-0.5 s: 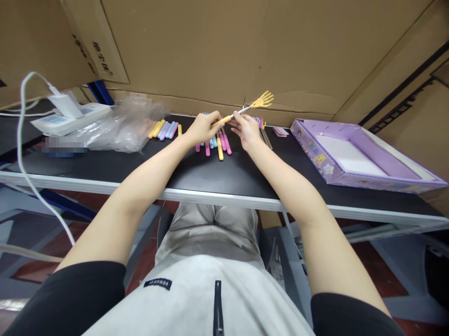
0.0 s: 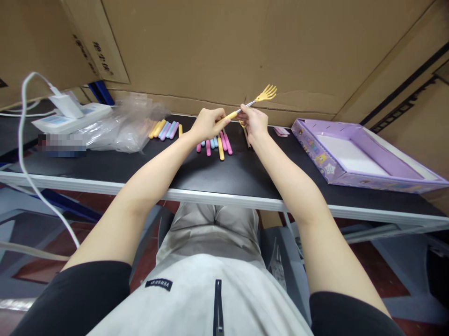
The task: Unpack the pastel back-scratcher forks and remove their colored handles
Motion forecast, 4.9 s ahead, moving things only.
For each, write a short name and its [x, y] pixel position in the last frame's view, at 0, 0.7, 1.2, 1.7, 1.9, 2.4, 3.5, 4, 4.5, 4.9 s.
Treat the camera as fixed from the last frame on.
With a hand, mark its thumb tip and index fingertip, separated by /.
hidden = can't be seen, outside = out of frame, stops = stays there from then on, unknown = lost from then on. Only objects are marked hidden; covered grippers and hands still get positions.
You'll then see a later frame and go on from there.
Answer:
yellow claw with metal shaft: [259, 98] [259, 101] [260, 102] [261, 103] [263, 100] [262, 97] [262, 97] [257, 98] [261, 99] [272, 107]
yellow handle sleeve: [230, 117] [231, 116] [233, 116] [234, 117] [233, 117] [233, 118] [237, 117] [235, 121] [239, 120] [238, 127]
left hand: [230, 119]/[222, 124] [229, 120]/[223, 124] [229, 121]/[226, 124] [229, 122]/[225, 125] [230, 123]/[225, 125] [235, 120]/[225, 129] [236, 120]/[230, 128] [240, 120]/[229, 132] [243, 120]/[230, 132] [238, 130]/[229, 139]
right hand: [236, 94]/[239, 110] [240, 97]/[243, 108] [244, 99]/[246, 106] [249, 100]/[248, 108] [243, 97]/[241, 111] [238, 93]/[235, 111] [246, 88]/[240, 108] [238, 98]/[233, 112] [241, 98]/[241, 109] [264, 100]/[259, 105]

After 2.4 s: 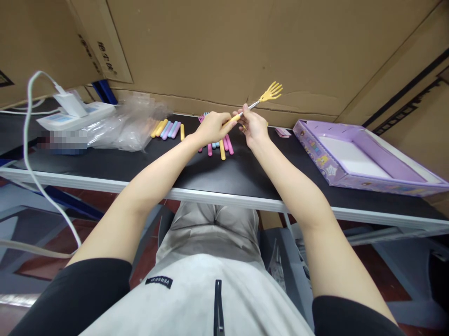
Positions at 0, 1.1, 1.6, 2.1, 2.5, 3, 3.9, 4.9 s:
yellow claw with metal shaft: [264, 98] [261, 98] [258, 99] [261, 100] [273, 110] [261, 114] [247, 125] [247, 125]
yellow handle sleeve: [235, 119] [238, 118] [237, 122] [240, 121] [239, 128] [197, 115] [186, 134] hidden
left hand: [237, 121]/[227, 130] [238, 121]/[232, 128] [242, 121]/[231, 133] [245, 121]/[232, 133] [240, 131]/[230, 140] [200, 117]/[193, 120] [187, 124]/[179, 120] [188, 127]/[184, 118]
right hand: [240, 94]/[237, 112] [248, 89]/[242, 109] [240, 99]/[235, 112] [243, 99]/[243, 110] [266, 101]/[261, 106] [256, 123]/[255, 126] [251, 126]/[249, 127] [246, 137]/[240, 132]

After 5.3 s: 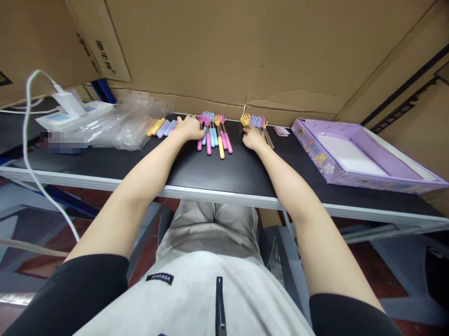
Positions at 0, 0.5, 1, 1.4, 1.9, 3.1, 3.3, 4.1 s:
pink claw with metal shaft: [201, 121] [202, 112] [204, 102] [254, 110] [258, 103] [271, 93] [271, 94] [262, 124]
pink handle sleeve: [199, 144] [199, 141] [198, 138] [222, 122] [225, 119] [236, 111] [238, 112] [226, 122]
right hand: [245, 136]/[241, 130] [242, 133]/[242, 131] [238, 125]/[239, 115] [223, 109]/[227, 120] [222, 105]/[229, 118] [247, 94]/[245, 109] [245, 93]/[248, 108] [228, 124]/[227, 126]

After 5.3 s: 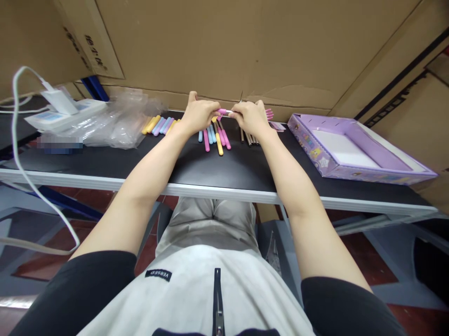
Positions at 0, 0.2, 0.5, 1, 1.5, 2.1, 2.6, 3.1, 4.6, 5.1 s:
pink claw with metal shaft: [253, 114] [253, 112] [254, 111] [272, 109] [251, 111] [241, 119] [245, 123] [242, 117] stops
pink handle sleeve: [221, 112] [218, 110] [215, 110] [185, 106] [186, 107] [189, 110] [189, 115] hidden [180, 126] [180, 126]
yellow claw with metal shaft: [215, 123] [215, 123] [215, 123] [215, 123] [215, 123] [215, 123] [215, 123] [215, 123] [214, 120] [220, 114]
yellow handle sleeve: [219, 145] [219, 145] [219, 145] [219, 145] [219, 145] [219, 145] [219, 145] [219, 145] [221, 145] [211, 134]
left hand: [216, 112]/[217, 117] [212, 111]/[214, 117] [210, 110]/[212, 116] [187, 105]/[184, 111] [188, 108]/[185, 111] [186, 117]/[189, 115] [187, 121]/[195, 112] [183, 122]/[185, 120] [220, 136]/[219, 137] [216, 124]/[212, 129]
right hand: [230, 112]/[230, 115] [236, 111]/[235, 115] [237, 111]/[237, 115] [258, 111]/[258, 108] [247, 118]/[244, 118] [248, 125]/[239, 123] [250, 127]/[243, 128] [251, 129]/[242, 126] [226, 137]/[224, 139] [227, 135]/[220, 133]

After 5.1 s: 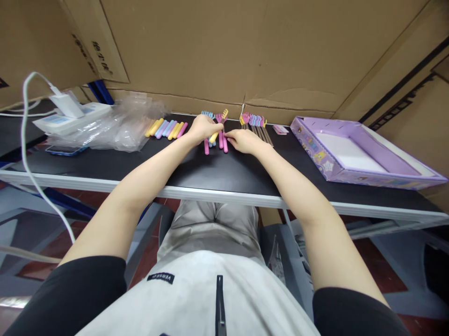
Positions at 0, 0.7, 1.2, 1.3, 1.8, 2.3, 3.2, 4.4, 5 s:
yellow claw with metal shaft: [223, 118] [264, 125] [264, 126] [265, 126] [266, 122] [268, 121] [254, 122] [257, 124] [259, 122]
yellow handle sleeve: [214, 137] [226, 131] [226, 130] [225, 130] [226, 123] [227, 120] [223, 125] stops
left hand: [219, 127]/[215, 132] [226, 133]/[224, 133] [227, 133]/[223, 136] [227, 131]/[222, 135] [229, 124]/[221, 128] [226, 120]/[222, 123] [221, 126]/[218, 128] [215, 129]/[219, 128] [219, 124]/[220, 124]
right hand: [230, 138]/[222, 136] [234, 130]/[229, 133] [230, 131]/[228, 134] [230, 131]/[229, 133] [230, 125]/[231, 126] [233, 122]/[232, 124] [241, 126]/[240, 117] [231, 131]/[231, 125] [232, 122]/[233, 123]

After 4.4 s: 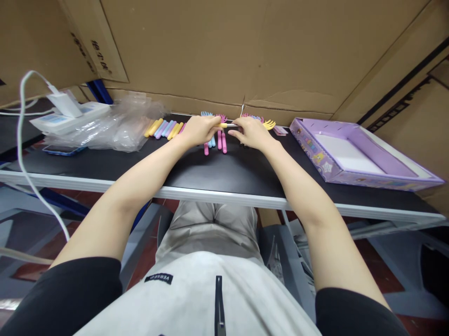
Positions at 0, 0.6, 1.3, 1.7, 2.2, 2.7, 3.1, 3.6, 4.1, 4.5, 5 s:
yellow claw with metal shaft: [256, 125] [259, 123] [259, 120] [263, 128] [263, 122] [262, 120] [273, 111] [266, 121] [255, 121] [252, 122] [251, 124]
yellow handle sleeve: [222, 125] [223, 122] [222, 114] [226, 122] [226, 118] [219, 114] [189, 96] [194, 126] hidden hidden hidden
left hand: [214, 129]/[218, 128] [218, 124]/[219, 124] [216, 115]/[215, 118] [220, 122]/[220, 125] [219, 117]/[219, 122] [208, 112]/[204, 117] [189, 96]/[183, 107] [198, 125]/[193, 123] [194, 127]/[190, 118] [194, 127]/[191, 117] [202, 125]/[204, 124]
right hand: [230, 131]/[230, 126] [232, 123]/[232, 124] [234, 117]/[234, 119] [231, 124]/[231, 127] [232, 119]/[233, 121] [243, 116]/[244, 120] [262, 106]/[265, 112] [260, 114]/[259, 120] [253, 130]/[246, 129] [253, 132]/[244, 132] [255, 133]/[247, 132]

